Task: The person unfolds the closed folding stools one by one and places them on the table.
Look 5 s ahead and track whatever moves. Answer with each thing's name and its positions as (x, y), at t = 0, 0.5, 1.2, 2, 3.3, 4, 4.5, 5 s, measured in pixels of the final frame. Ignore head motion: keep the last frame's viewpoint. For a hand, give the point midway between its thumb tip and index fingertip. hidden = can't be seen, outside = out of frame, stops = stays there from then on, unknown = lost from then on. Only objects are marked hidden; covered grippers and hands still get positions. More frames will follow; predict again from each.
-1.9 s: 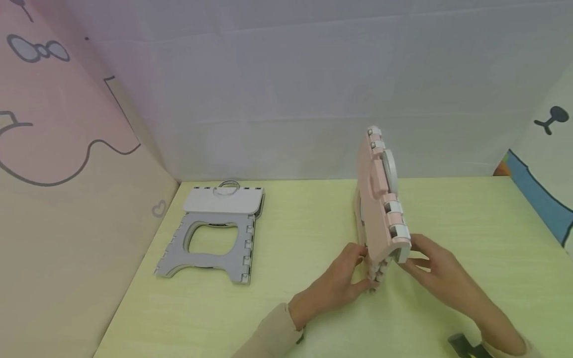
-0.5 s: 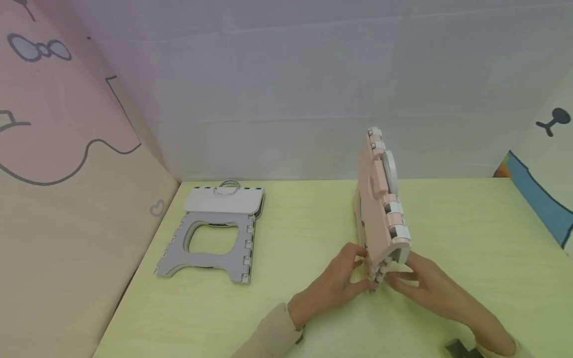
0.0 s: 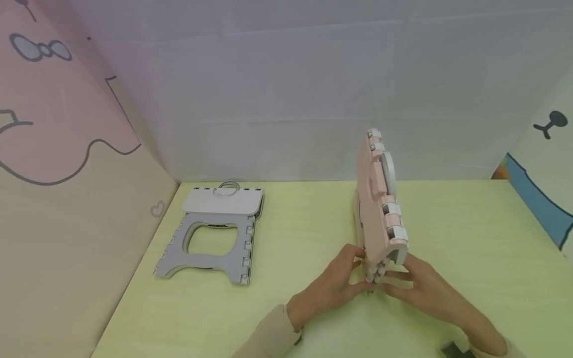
left hand: (369, 273) (369, 273) (368, 272) (363, 271) (358, 271) (354, 272) stops
right hand: (374, 264) (373, 263) (375, 265) (379, 265) (382, 269) (385, 271) (388, 270) (390, 270)

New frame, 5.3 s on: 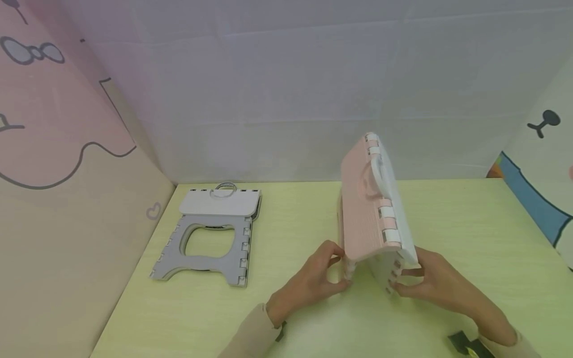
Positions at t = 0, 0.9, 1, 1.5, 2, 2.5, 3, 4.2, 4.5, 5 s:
right hand: (387, 269) (391, 268) (391, 268) (394, 267) (396, 268) (398, 267) (400, 268) (404, 267) stops

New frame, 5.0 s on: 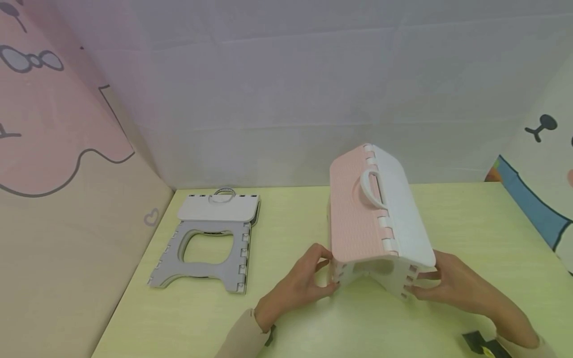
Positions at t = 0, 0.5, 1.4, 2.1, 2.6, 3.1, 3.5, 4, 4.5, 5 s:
left hand: (333, 274) (334, 274) (337, 273) (337, 273) (329, 266) (322, 250) (317, 241) (316, 232) (321, 227) (329, 226)
right hand: (404, 271) (403, 272) (398, 272) (409, 264) (410, 259) (415, 257) (419, 244) (426, 229) (428, 222) (422, 221)

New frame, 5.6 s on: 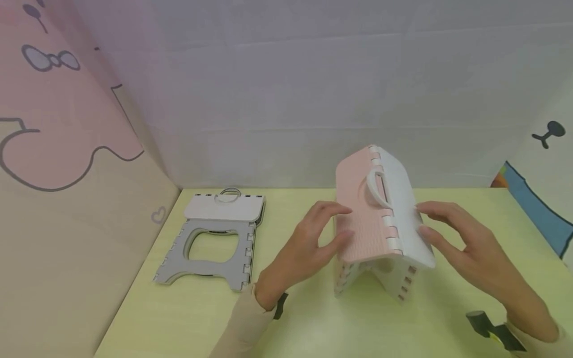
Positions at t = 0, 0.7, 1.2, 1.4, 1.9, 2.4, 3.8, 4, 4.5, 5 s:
left hand: (348, 225) (365, 233) (368, 239) stops
right hand: (419, 221) (409, 225) (406, 229) stops

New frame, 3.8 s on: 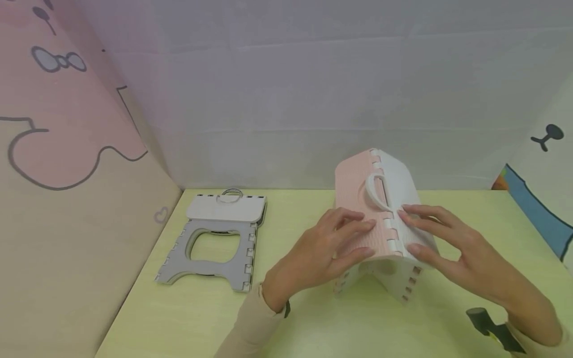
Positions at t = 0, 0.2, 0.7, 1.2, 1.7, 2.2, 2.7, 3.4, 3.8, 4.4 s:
left hand: (370, 239) (370, 239) (371, 238) (372, 237) (372, 237) (374, 238) (373, 238) (366, 236) (360, 234) (343, 224)
right hand: (405, 234) (405, 235) (406, 234) (406, 233) (403, 235) (402, 235) (402, 234) (410, 237) (415, 237) (425, 239)

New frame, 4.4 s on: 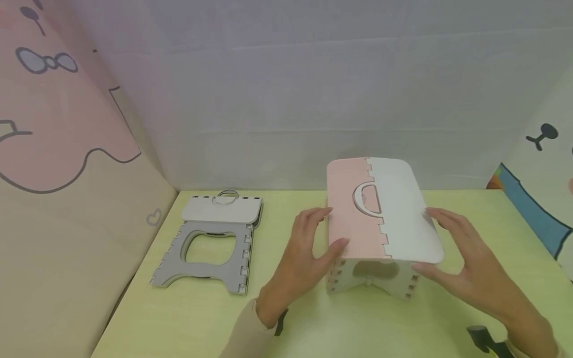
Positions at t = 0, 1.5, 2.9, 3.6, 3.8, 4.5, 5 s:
pink and white folding stool: (380, 222) (380, 222) (380, 222) (388, 222) (391, 222) (403, 221) (414, 220)
left hand: (337, 227) (325, 252) (337, 269) (343, 266) (346, 266) (357, 264) (366, 263)
right hand: (420, 241) (407, 265) (409, 268) (417, 267) (422, 267) (434, 267) (444, 267)

